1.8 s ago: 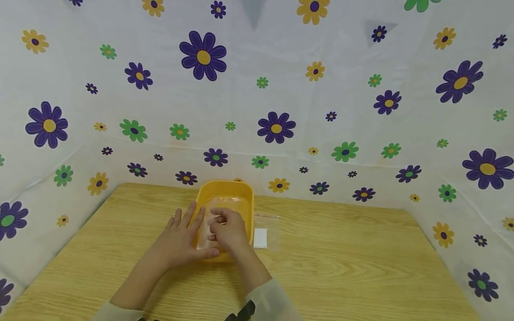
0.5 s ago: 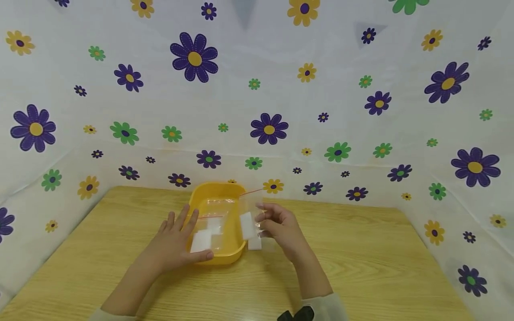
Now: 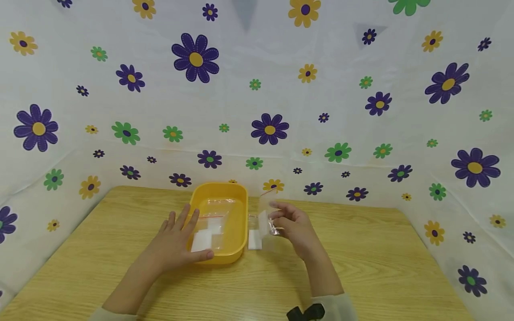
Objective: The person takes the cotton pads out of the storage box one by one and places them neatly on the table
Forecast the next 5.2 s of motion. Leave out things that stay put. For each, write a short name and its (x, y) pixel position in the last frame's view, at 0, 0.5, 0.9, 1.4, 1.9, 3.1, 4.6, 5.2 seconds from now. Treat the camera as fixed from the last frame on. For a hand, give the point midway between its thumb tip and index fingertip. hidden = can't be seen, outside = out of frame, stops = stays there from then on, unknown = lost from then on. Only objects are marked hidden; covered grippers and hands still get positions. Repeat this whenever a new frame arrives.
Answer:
cotton pad in clear zip bag: (267, 216) (277, 215) (280, 216) (280, 218) (281, 223) (287, 231) (286, 238) (286, 238)
right hand: (263, 208) (273, 206) (275, 208) (276, 210) (276, 213) (286, 220) (292, 226) (266, 211)

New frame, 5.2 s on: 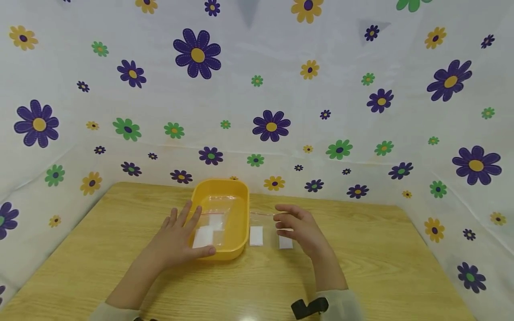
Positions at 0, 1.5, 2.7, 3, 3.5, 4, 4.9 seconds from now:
right hand: (267, 208) (220, 202) (218, 205) (212, 204) (205, 210) stops

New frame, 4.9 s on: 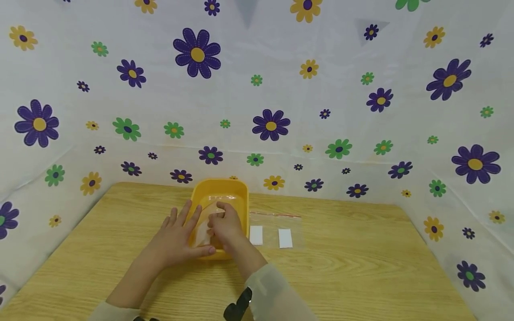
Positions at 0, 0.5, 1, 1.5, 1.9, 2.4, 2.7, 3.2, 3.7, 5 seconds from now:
cotton pad in clear zip bag: (205, 230) (205, 228) (208, 220) (215, 216) (222, 216) (228, 216) (231, 217) (241, 217) (252, 217) (278, 218)
right hand: (208, 206) (205, 212) (210, 203) (220, 199) (227, 200) (232, 200) (235, 201) (244, 201) (255, 200) (279, 204)

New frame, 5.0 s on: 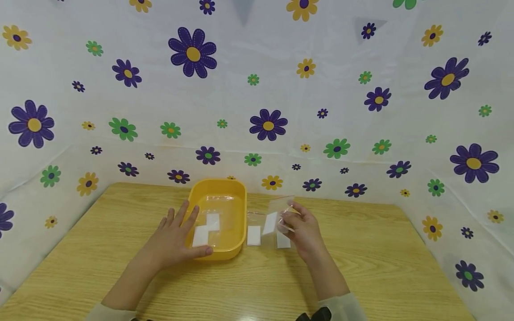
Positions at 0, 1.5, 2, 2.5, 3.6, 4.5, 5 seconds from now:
cotton pad in clear zip bag: (275, 218) (304, 222) (316, 222) (316, 226) (318, 233) (317, 234) (313, 238)
right hand: (276, 204) (302, 209) (312, 210) (313, 213) (316, 221) (317, 222) (320, 223)

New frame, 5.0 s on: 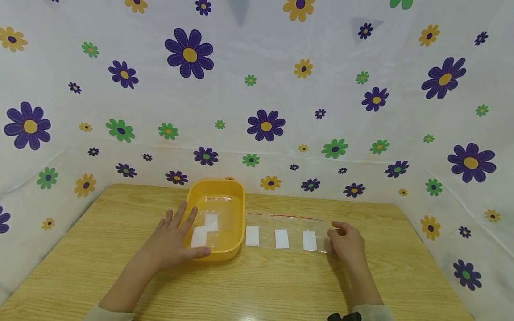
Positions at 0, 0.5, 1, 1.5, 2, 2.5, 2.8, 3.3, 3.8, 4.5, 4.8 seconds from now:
right hand: (318, 223) (319, 221) (302, 212) (279, 207) (255, 203) (237, 203) (227, 205) (217, 201) (210, 204) stops

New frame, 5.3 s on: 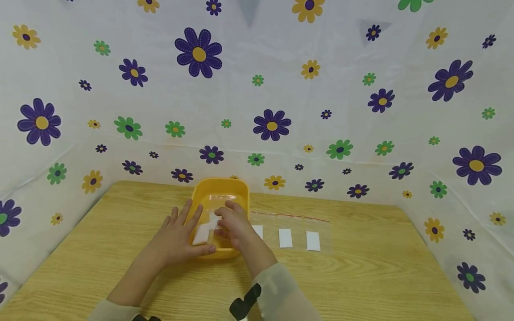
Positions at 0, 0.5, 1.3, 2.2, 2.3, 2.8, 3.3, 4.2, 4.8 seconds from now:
cotton pad in clear zip bag: (206, 230) (204, 229) (206, 226) (214, 216) (215, 216) (222, 215) (233, 213) (265, 215) (287, 218)
right hand: (214, 203) (208, 209) (206, 210) (214, 203) (215, 203) (222, 201) (233, 200) (263, 202) (284, 205)

